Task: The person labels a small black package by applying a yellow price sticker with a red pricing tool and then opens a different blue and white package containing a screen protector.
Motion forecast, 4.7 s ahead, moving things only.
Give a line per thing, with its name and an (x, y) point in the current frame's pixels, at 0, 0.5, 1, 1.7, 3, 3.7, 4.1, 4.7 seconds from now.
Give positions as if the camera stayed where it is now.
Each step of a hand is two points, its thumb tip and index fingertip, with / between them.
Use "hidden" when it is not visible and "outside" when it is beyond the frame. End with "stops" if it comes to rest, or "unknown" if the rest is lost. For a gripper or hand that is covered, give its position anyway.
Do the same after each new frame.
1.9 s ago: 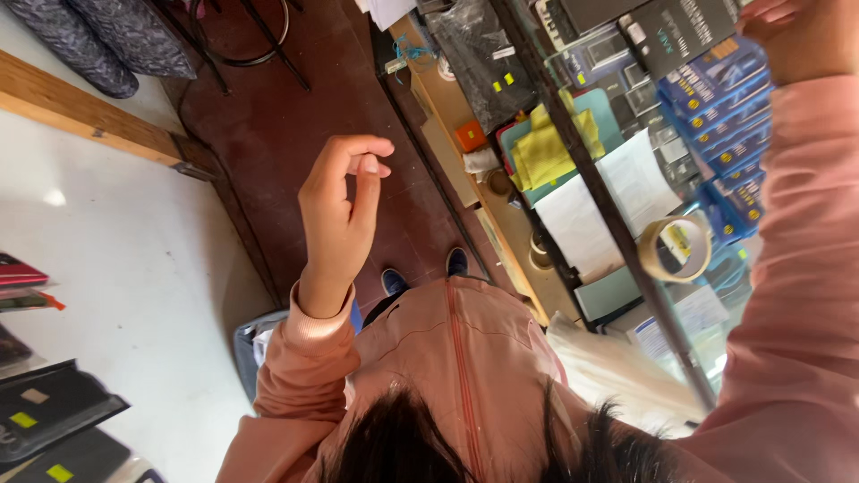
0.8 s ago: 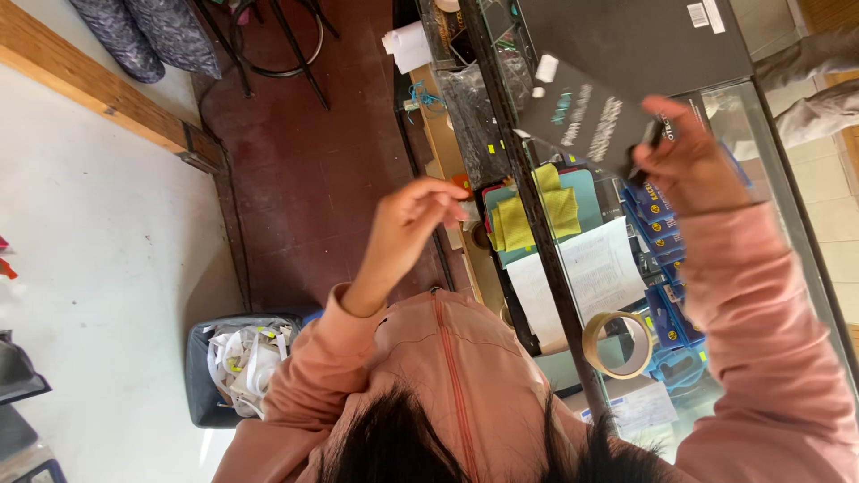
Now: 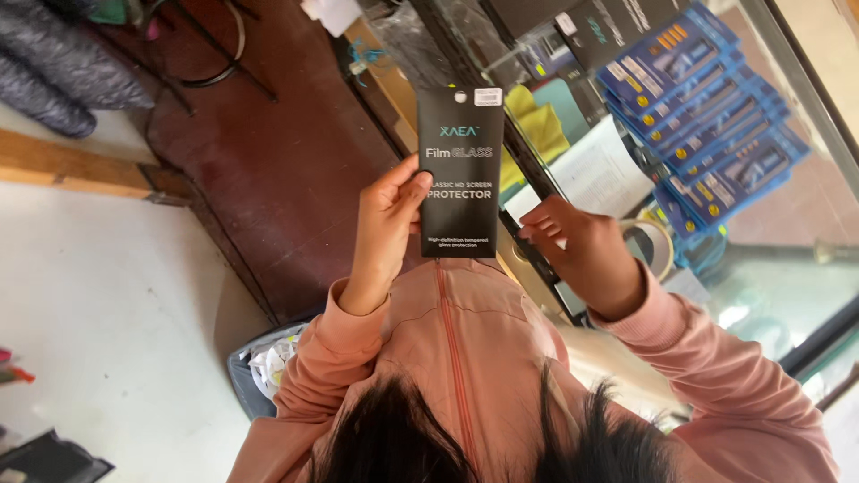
black XAEA screen protector package: (460, 172) (514, 189) (515, 195) (395, 195) (320, 232) (224, 276) (205, 283) (164, 355)
roll of beige tape: (646, 250) (638, 263) (776, 298) (750, 328) hidden hidden hidden hidden
left hand: (428, 179)/(429, 152) (489, 178)/(500, 151) (490, 185)/(503, 161) (352, 218)/(352, 187) (307, 298)/(299, 256) (244, 345)/(231, 315) (222, 393)/(204, 363) (195, 428)/(174, 390)
right hand: (529, 231)/(527, 222) (608, 302)/(626, 290) (738, 302)/(785, 281) (426, 228)/(418, 177) (366, 246)/(340, 183) (348, 300)/(330, 276) (316, 313)/(313, 298) (133, 299)/(28, 250)

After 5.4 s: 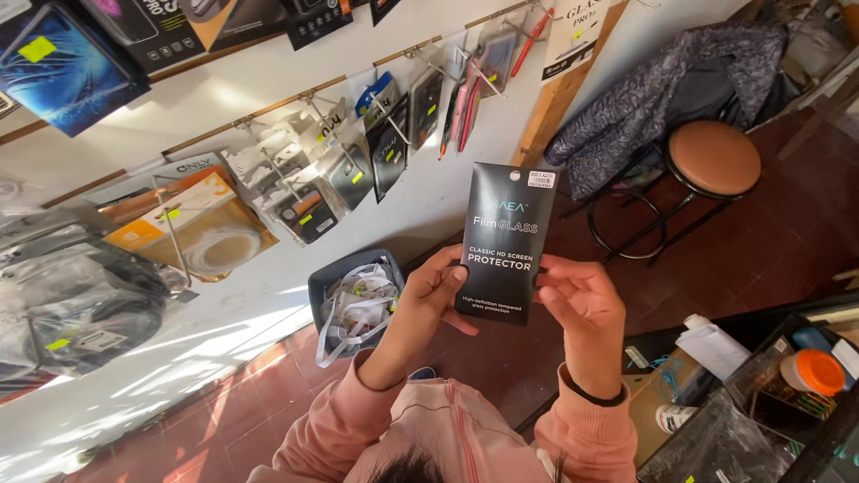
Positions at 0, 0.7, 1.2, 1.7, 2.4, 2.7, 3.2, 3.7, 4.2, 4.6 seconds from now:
black XAEA screen protector package: (505, 243) (514, 245) (525, 232) (511, 218) (510, 202) (492, 189) (503, 202) (594, 273) (625, 234) (669, 159)
left hand: (462, 271)/(480, 251) (468, 272)/(488, 253) (448, 263)/(453, 223) (343, 421)/(350, 428) (422, 338)/(449, 343) (434, 238)/(436, 202) (453, 246)/(464, 224) (537, 293)/(546, 283) (584, 249)/(586, 248) (631, 170)/(630, 172)
right hand: (545, 288)/(556, 270) (525, 298)/(530, 283) (529, 293)/(539, 267) (522, 273)/(526, 248) (514, 255)/(518, 225) (505, 251)/(514, 221) (515, 262)/(520, 235) (593, 285)/(602, 271) (624, 241)/(632, 232) (672, 170)/(683, 159)

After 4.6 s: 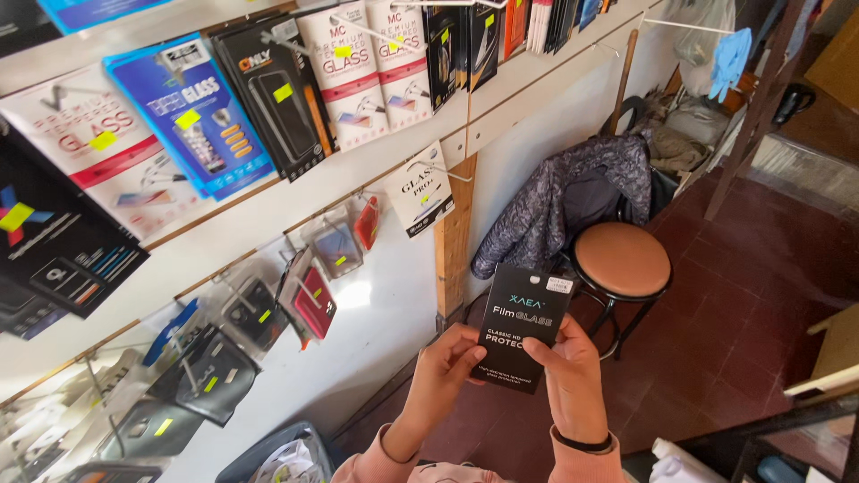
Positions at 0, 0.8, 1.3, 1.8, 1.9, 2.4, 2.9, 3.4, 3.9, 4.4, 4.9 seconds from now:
black XAEA screen protector package: (521, 327) (578, 230) (607, 194) (595, 174) (592, 175) (554, 203) (505, 259) (536, 319) (536, 410) (486, 457) (437, 444)
left hand: (482, 348)/(484, 348) (552, 256)/(553, 255) (594, 218)/(589, 218) (583, 206)/(582, 203) (580, 208)/(578, 204) (541, 236)/(539, 231) (477, 288)/(481, 283) (493, 343)/(502, 337) (485, 439)/(495, 429) outside/(439, 482) (383, 457)/(415, 451)
right hand: (528, 338)/(539, 322) (592, 235)/(580, 214) (628, 201)/(607, 188) (620, 190)/(618, 181) (616, 191)/(614, 182) (579, 225)/(579, 216) (532, 294)/(533, 289) (560, 367)/(573, 346) (563, 476)/(585, 449) outside outside

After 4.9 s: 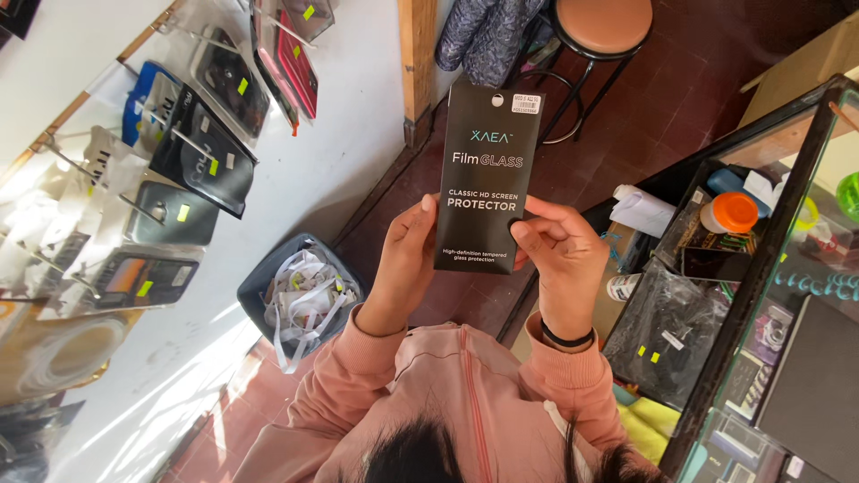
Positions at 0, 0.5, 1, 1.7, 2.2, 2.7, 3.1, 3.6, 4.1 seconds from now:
black XAEA screen protector package: (486, 178) (451, 197) (455, 179) (466, 191) (464, 210) (458, 221) (474, 224) (455, 235) (446, 231)
left hand: (432, 203)/(461, 194) (446, 251)/(457, 172) (458, 222)/(435, 159) (458, 228)/(459, 176) (461, 230)/(443, 208) (463, 239)/(429, 228) (477, 267)/(426, 205) (463, 303)/(491, 225) (456, 292)/(475, 228)
right hand: (516, 226)/(527, 202) (484, 231)/(490, 216) (502, 189)/(532, 158) (519, 177)/(539, 157) (519, 217)/(537, 199) (503, 230)/(530, 222) (544, 202)/(570, 216) (471, 205)/(485, 202) (474, 228)/(470, 236)

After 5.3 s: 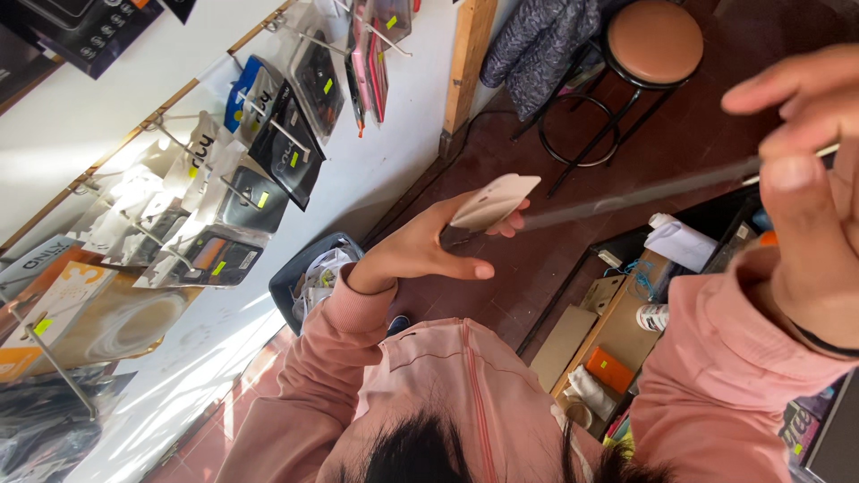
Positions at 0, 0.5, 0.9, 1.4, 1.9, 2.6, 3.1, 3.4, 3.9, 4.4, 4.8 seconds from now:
black XAEA screen protector package: (486, 211) (472, 199) (479, 201) (483, 200) (482, 201) (480, 211) (483, 216) (479, 213) (476, 213) (476, 211) (481, 206)
clear glass screen protector: (638, 196) (497, 266) (492, 266) (495, 266) (489, 261) (480, 282) (538, 260) (639, 173) (577, 177) (486, 209) hidden
left hand: (492, 273)/(522, 203) (462, 273)/(509, 204) (475, 282)/(518, 181) (482, 279)/(516, 196) (480, 278)/(519, 188) (452, 277)/(504, 208) (434, 280)/(516, 213) (430, 271)/(517, 210) (426, 272)/(512, 214) (431, 265)/(517, 216) (428, 259)/(516, 220)
right hand: (691, 169)/(678, 176) (550, 227)/(549, 243) (545, 226)/(543, 245) (534, 237)/(535, 246) (522, 236)/(523, 243) (507, 256)/(508, 260) (619, 222)/(606, 218) (784, 139)/(772, 131) (680, 138)/(668, 118) (505, 189)/(514, 194) (476, 231)/(483, 212)

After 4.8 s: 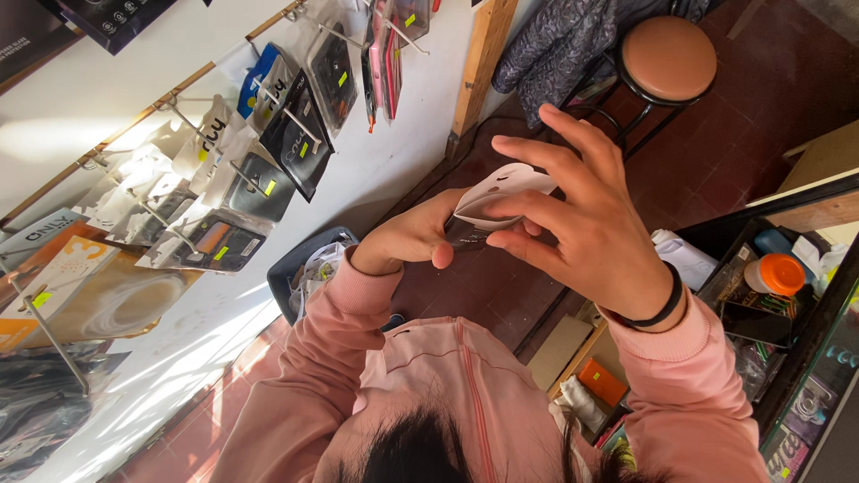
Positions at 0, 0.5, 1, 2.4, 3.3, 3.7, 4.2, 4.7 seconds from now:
black XAEA screen protector package: (493, 208) (486, 219) (484, 242) (490, 234) (498, 234) (521, 253) (547, 273) (580, 284)
left hand: (437, 257)/(526, 225) (441, 247)/(532, 215) (449, 210)/(528, 210) (458, 257)/(527, 220) (502, 227)/(495, 211) (527, 246)/(520, 229) (553, 264)/(546, 248) (556, 287)/(559, 270)
right hand: (486, 233)/(494, 214) (524, 195)/(538, 144) (536, 186)/(536, 177) (508, 213)/(510, 180) (575, 198)/(574, 170) (593, 227)/(604, 198) (621, 251)/(631, 229) (656, 268)/(672, 257)

